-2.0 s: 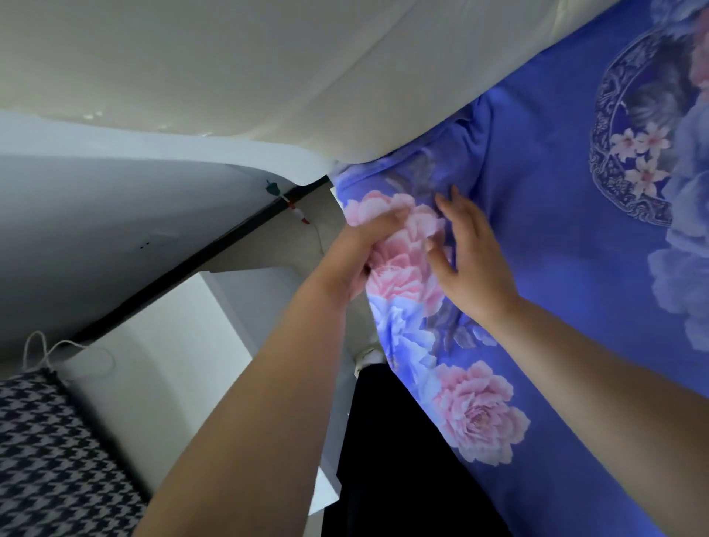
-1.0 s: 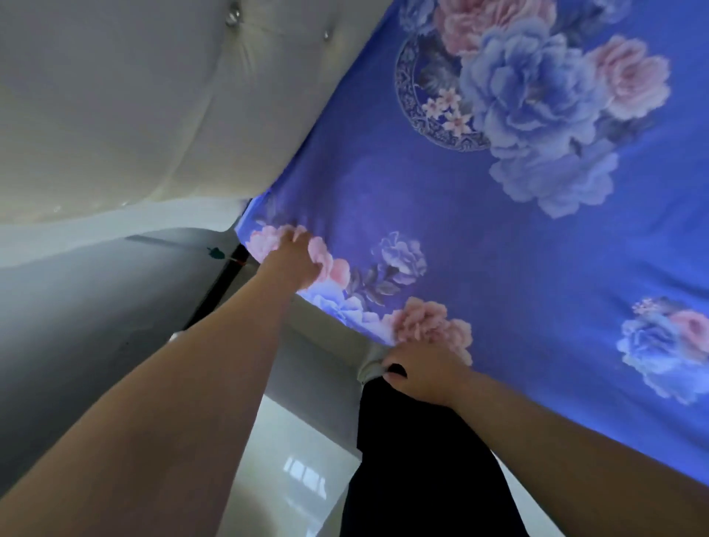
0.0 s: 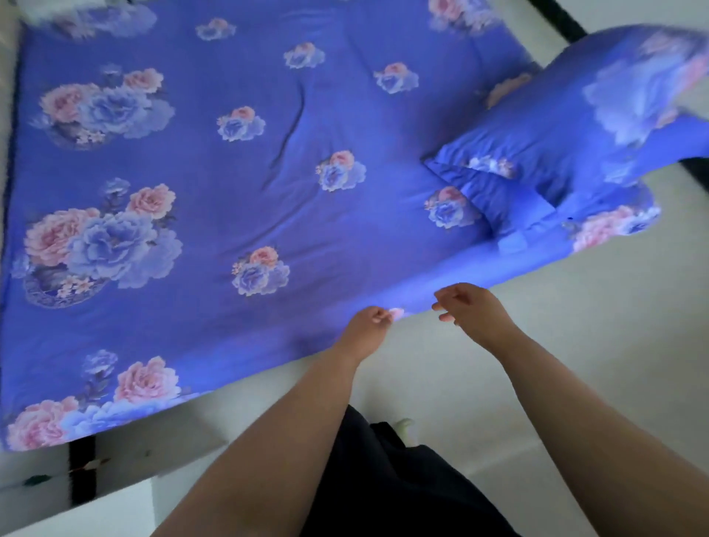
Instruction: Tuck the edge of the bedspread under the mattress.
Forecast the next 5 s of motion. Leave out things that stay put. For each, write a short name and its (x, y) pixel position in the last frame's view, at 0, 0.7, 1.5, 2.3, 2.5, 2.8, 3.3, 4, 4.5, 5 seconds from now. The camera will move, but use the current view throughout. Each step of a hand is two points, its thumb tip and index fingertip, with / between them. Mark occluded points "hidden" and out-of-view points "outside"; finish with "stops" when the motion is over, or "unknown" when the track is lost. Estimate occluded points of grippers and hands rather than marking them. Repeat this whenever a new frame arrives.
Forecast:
left hand: (392, 318)/(388, 333) (674, 78)/(674, 85) outside outside outside outside outside outside outside outside
right hand: (444, 295)/(437, 298) outside outside outside outside outside outside outside outside outside

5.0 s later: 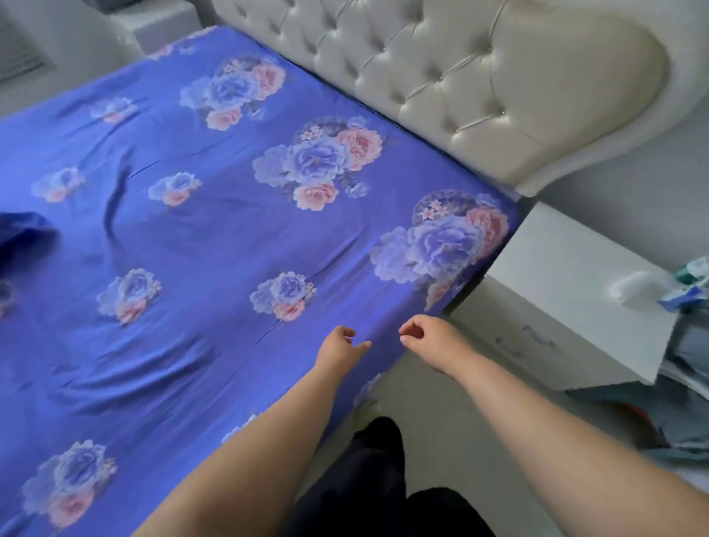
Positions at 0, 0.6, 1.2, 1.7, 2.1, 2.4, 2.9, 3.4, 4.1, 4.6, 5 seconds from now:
blue floral bedspread: (211, 244) (211, 244) (211, 244) (396, 186) (419, 173) (424, 174) (422, 176) (417, 180) (417, 184) (408, 194) (416, 189)
left hand: (368, 342)/(352, 335) (400, 253)/(376, 261) (451, 214)/(437, 201) (487, 197)/(483, 190) (499, 176)/(496, 190) (495, 185)/(494, 194) (504, 203)/(506, 198) (471, 201)/(470, 191) (470, 208)/(460, 198) (462, 222)/(451, 210) (465, 224)/(460, 203)
right hand: (401, 339)/(399, 338) (425, 227)/(406, 226) (478, 201)/(487, 197) (494, 202)/(498, 200) (511, 191)/(511, 195) (514, 205)/(518, 205) (535, 197)/(541, 195) (497, 198)/(508, 215) (486, 197)/(488, 209) (492, 191)/(501, 206) (492, 179)/(479, 199)

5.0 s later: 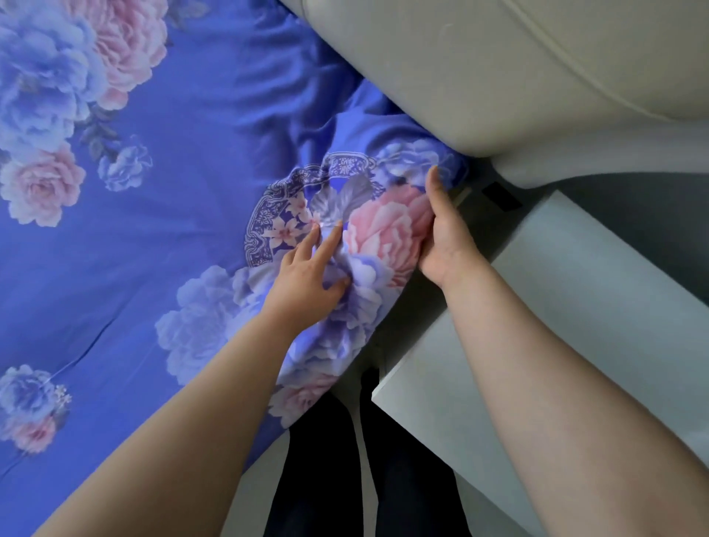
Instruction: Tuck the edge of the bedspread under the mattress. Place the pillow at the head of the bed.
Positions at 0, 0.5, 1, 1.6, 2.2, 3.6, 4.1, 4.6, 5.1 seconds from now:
blue floral bedspread: (188, 221) (186, 234) (166, 280) (122, 380) (77, 426) (17, 478) (35, 497) (56, 475) (65, 461)
left hand: (350, 281)/(342, 223) (336, 285)/(339, 289) (310, 408)/(314, 373) outside outside outside outside outside outside
right hand: (421, 169)/(405, 194) (303, 224)/(294, 195) (248, 250)/(244, 210) (63, 417)/(68, 379) outside outside outside outside outside

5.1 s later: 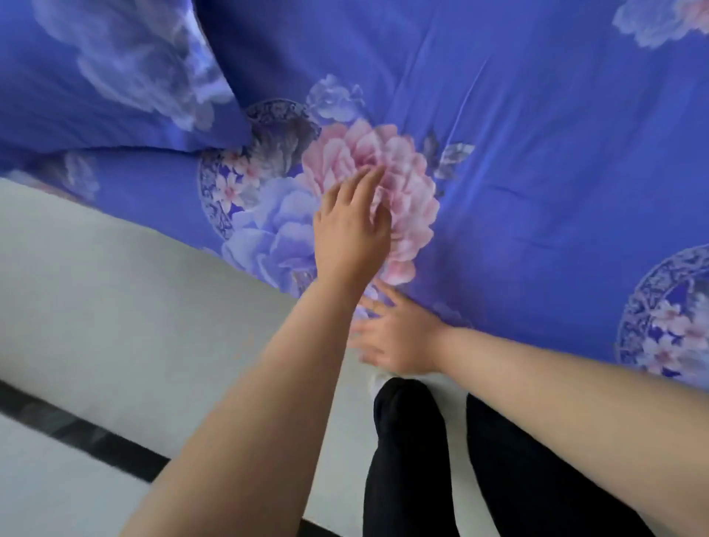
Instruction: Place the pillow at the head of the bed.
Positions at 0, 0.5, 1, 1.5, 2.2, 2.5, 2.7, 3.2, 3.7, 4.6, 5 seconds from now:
blue floral bedspread: (498, 177) (498, 177) (498, 177) (498, 177) (498, 177) (498, 177) (498, 177) (498, 177) outside (156, 8) (164, 23)
mostly plain blue pillow: (111, 72) (111, 72) (111, 72) (111, 72) outside outside (173, 43) stops
left hand: (381, 202)/(375, 165) (229, 192)/(221, 174) (107, 142)/(116, 109) outside outside outside outside outside outside/(4, 117) outside/(16, 139) (9, 132)/(37, 108)
right hand: (359, 353)/(357, 347) (323, 108)/(338, 85) (167, 174)/(203, 157) outside/(38, 26) outside outside outside (119, 38)/(157, 34) (32, 116)/(102, 95) (43, 97)/(85, 98) outside/(31, 211)

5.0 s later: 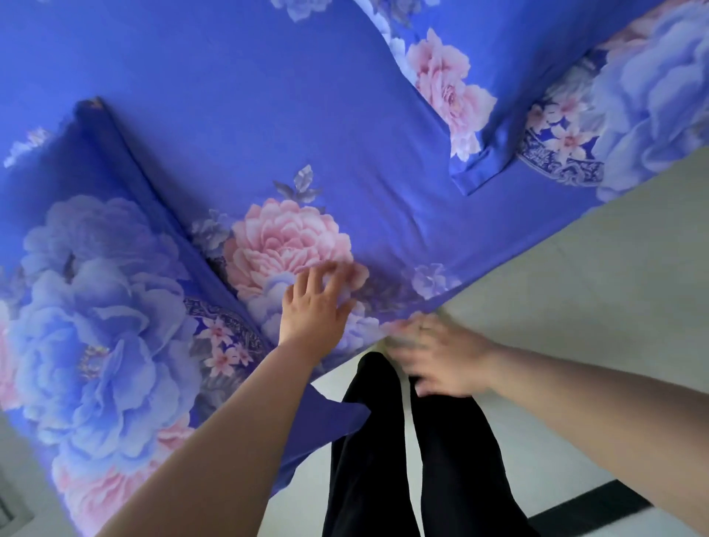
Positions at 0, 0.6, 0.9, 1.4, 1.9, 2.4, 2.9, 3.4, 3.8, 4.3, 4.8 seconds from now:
blue floral bedspread: (310, 144) (307, 149) (307, 149) (307, 149) (307, 149) (155, 286) (149, 279) (104, 254) (38, 156) outside outside
blue pillow with large flowers: (111, 343) (111, 343) (121, 353) (233, 160) (490, 120) stops
left hand: (352, 303)/(343, 269) (202, 347)/(186, 327) (41, 435)/(9, 464) (68, 303)/(116, 296) (259, 360)/(237, 320) (125, 429)/(115, 402) (106, 427)/(79, 402) outside (5, 248)/(12, 218) outside outside
right hand: (414, 377)/(401, 356) (288, 366)/(297, 358) (124, 409)/(207, 340) (139, 173)/(191, 121) (302, 287)/(288, 252) (149, 495)/(161, 479) (73, 447)/(89, 422) (14, 339)/(35, 311) outside/(20, 333) (28, 150)/(66, 153) outside

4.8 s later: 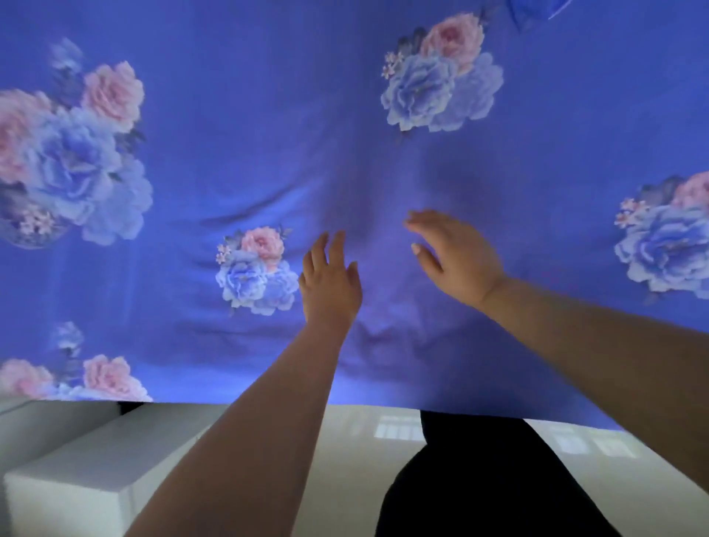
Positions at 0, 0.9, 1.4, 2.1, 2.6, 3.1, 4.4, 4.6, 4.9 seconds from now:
blue floral bedspread: (366, 188) (208, 234) (147, 245) (102, 275) (346, 53) stops
left hand: (351, 264)/(336, 230) (146, 297)/(135, 289) (133, 237)/(124, 217) (41, 375)/(40, 368) (43, 356)/(63, 355) (45, 354)/(82, 352) (326, 4)/outside outside outside
right hand: (419, 236)/(412, 215) (166, 362)/(175, 341) (189, 195)/(207, 168) (33, 377)/(56, 377) (47, 351)/(69, 355) (85, 349)/(82, 378) outside outside outside

